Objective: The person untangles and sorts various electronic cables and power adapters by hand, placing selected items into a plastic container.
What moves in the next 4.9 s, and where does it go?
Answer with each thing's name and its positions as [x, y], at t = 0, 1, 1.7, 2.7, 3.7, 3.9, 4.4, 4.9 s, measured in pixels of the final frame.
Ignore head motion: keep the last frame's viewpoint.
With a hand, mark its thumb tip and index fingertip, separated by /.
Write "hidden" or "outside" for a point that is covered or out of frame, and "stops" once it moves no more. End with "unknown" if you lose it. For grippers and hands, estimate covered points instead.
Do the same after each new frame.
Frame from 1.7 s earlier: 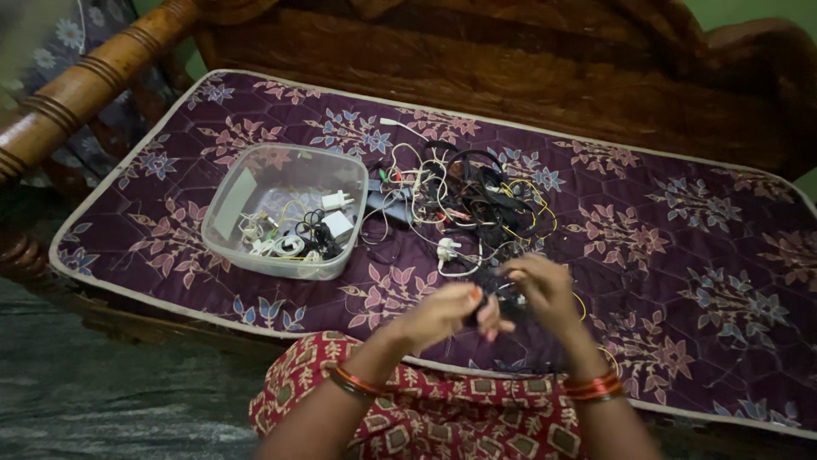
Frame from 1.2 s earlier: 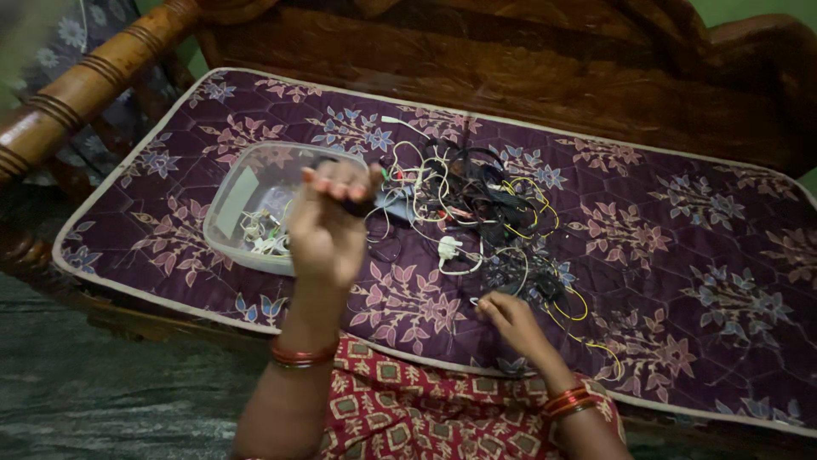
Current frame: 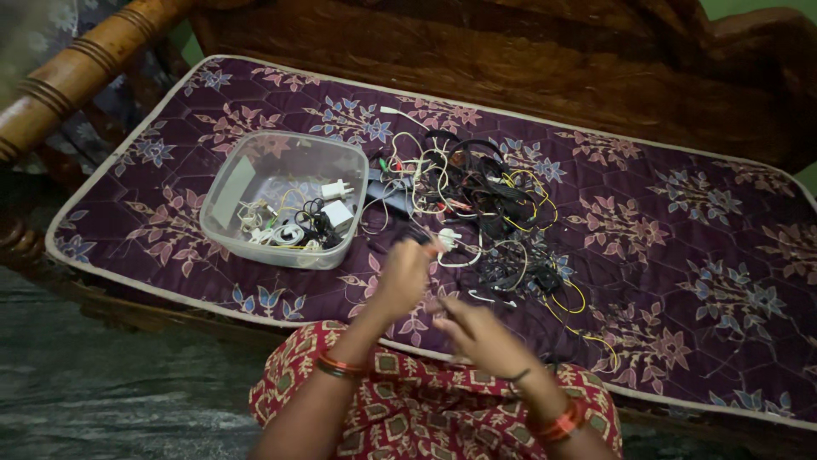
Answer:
black coiled cable: [419, 240] [476, 300] [462, 282] [469, 273] [466, 275] [471, 275] [456, 276] [436, 247]
left hand: [436, 248]/[444, 253] [458, 273]/[448, 312] [455, 268]/[484, 256] [476, 281]/[490, 262] [474, 287]/[482, 269] [479, 285]/[488, 265] [451, 266]/[474, 266] [440, 252]/[446, 232]
right hand: [434, 323]/[425, 304] [523, 306]/[501, 314] [462, 315]/[466, 303] [471, 286]/[487, 274] [470, 285]/[480, 272] [477, 281]/[486, 268] [473, 294]/[470, 281] [478, 290]/[481, 287]

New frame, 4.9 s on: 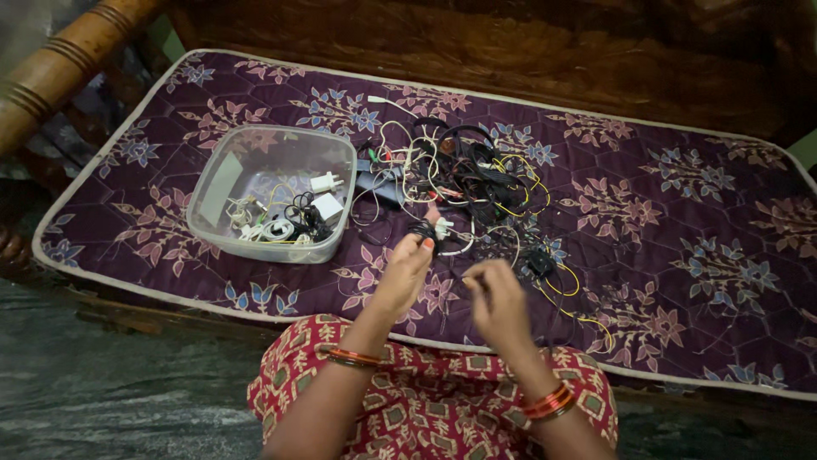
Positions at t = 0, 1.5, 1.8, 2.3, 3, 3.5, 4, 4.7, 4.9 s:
black coiled cable: [426, 239] [450, 269] [447, 269] [447, 273] [457, 266] [429, 274] [337, 230] [307, 210] [309, 209]
short white cable: [517, 247] [517, 247] [517, 247] [517, 247] [517, 247] [517, 247] [517, 247] [517, 247] [498, 237]
left hand: [431, 244]/[437, 224] [469, 283]/[464, 284] [461, 277]/[466, 278] [450, 278]/[454, 284] [449, 286]/[442, 255] [436, 272]/[436, 271] [343, 227]/[342, 220] [328, 221]/[304, 217] [331, 210]/[308, 206]
right hand: [469, 281]/[472, 278] [465, 278]/[470, 261] [454, 271]/[458, 254] [450, 285]/[454, 257] [464, 271]/[471, 246] [457, 272]/[456, 254] [462, 345]/[459, 282] [483, 277]/[483, 258] [498, 239]/[497, 231]

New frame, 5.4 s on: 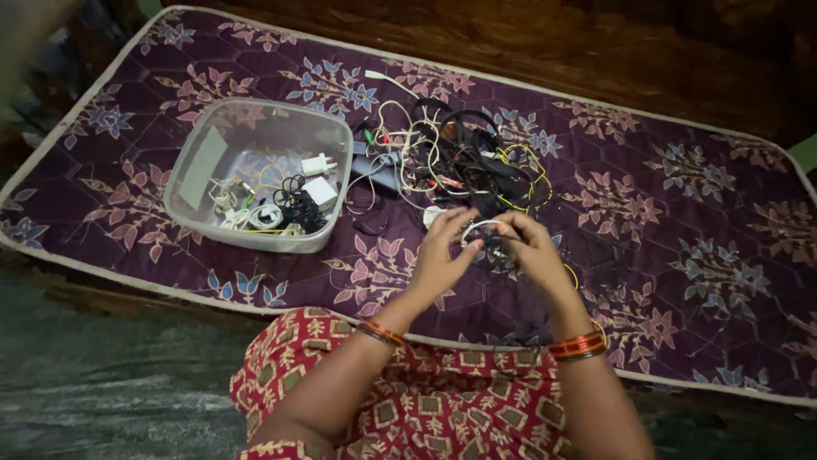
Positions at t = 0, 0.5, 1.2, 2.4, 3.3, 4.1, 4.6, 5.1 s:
short white cable: [477, 229] [460, 244] [461, 246] [461, 248] [355, 213] [263, 222] stops
long black cable: hidden hidden hidden hidden hidden [534, 265] [543, 260] [460, 268]
left hand: [478, 244]/[472, 218] [457, 234]/[467, 235] [461, 248]/[466, 232] [451, 245]/[450, 239] [363, 218]/[358, 203] [314, 198]/[290, 168] [370, 253]/[371, 245] [466, 283]/[468, 278]
right hand: [497, 230]/[491, 227] [546, 251]/[559, 208] [464, 260]/[458, 253] [476, 252]/[475, 247] [440, 254]/[451, 229] [481, 337]/[480, 303] [543, 266]/[532, 261] [454, 277]/[458, 245]

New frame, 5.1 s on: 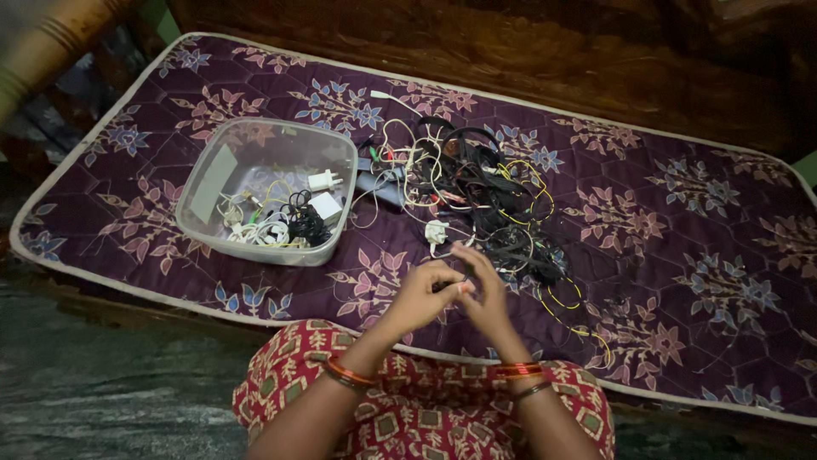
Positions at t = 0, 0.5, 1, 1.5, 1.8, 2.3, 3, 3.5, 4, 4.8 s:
long black cable: [460, 275] [507, 363] [588, 302] [624, 329] [481, 269] [478, 279] [474, 286] [474, 275] [501, 285] [449, 283]
left hand: [466, 290]/[468, 285] [501, 392]/[513, 386] [465, 306]/[472, 295] [483, 305]/[491, 299] [459, 241]/[471, 240] [429, 236]/[438, 233] [490, 307]/[471, 300] [381, 237]/[395, 251] [410, 248]/[421, 258] [447, 259]/[455, 282]
right hand: [454, 284]/[457, 252] [435, 302]/[432, 292] [666, 256]/[634, 252] [681, 281]/[648, 255] [495, 285]/[493, 257] [520, 255]/[505, 281] [499, 259]/[478, 248] [556, 267]/[546, 284] [604, 255]/[589, 252] [449, 287]/[437, 288]

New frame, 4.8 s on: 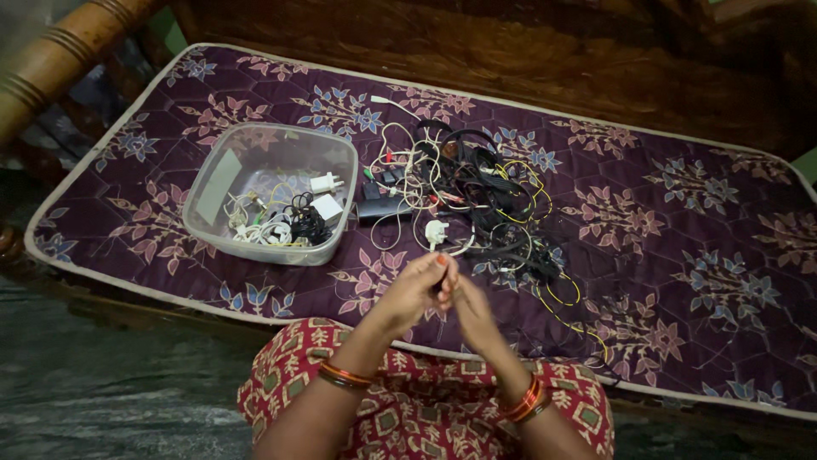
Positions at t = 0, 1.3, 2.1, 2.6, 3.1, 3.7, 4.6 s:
long black cable: [447, 279] [427, 245] [424, 241] [473, 276] [415, 232] [469, 310] [467, 295]
left hand: [444, 255]/[452, 277] [432, 253]/[429, 260] [429, 244]/[434, 254] [468, 281]/[461, 299] [418, 228]/[433, 242] [466, 301]/[465, 327] [475, 311]/[460, 319]
right hand: [448, 284]/[436, 286] [466, 302]/[458, 293] [451, 316]/[450, 314] [490, 278]/[503, 264] [427, 318]/[425, 316] [493, 276]/[481, 277] [484, 280]/[473, 271]

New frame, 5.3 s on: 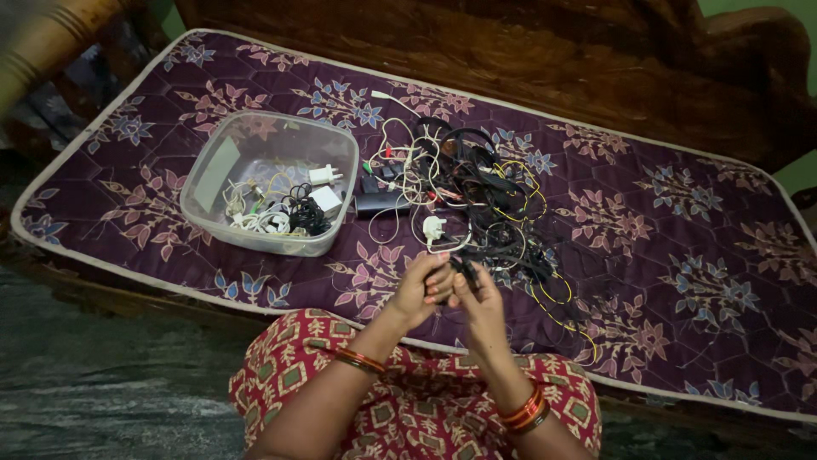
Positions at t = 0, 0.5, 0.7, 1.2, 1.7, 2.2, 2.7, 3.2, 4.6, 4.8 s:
long black cable: [462, 271] [457, 277] [460, 268] [478, 280] [458, 261] [449, 268] [450, 266] [450, 274] [448, 268] [437, 264]
left hand: [442, 254]/[427, 282] [453, 261]/[454, 279] [453, 253]/[457, 264] [477, 264]/[475, 280] [452, 248]/[455, 263] [466, 256]/[454, 269] [458, 254]/[451, 258] [451, 253]/[452, 263] [449, 268]/[441, 246] [437, 259]/[434, 240]
right hand: [457, 276]/[454, 262] [459, 278]/[460, 262] [459, 275]/[462, 256] [521, 241]/[510, 239] [474, 269]/[467, 257] [462, 278]/[453, 276] [461, 279]/[455, 269] [449, 290]/[443, 287] [470, 267]/[471, 252] [464, 266]/[463, 252]

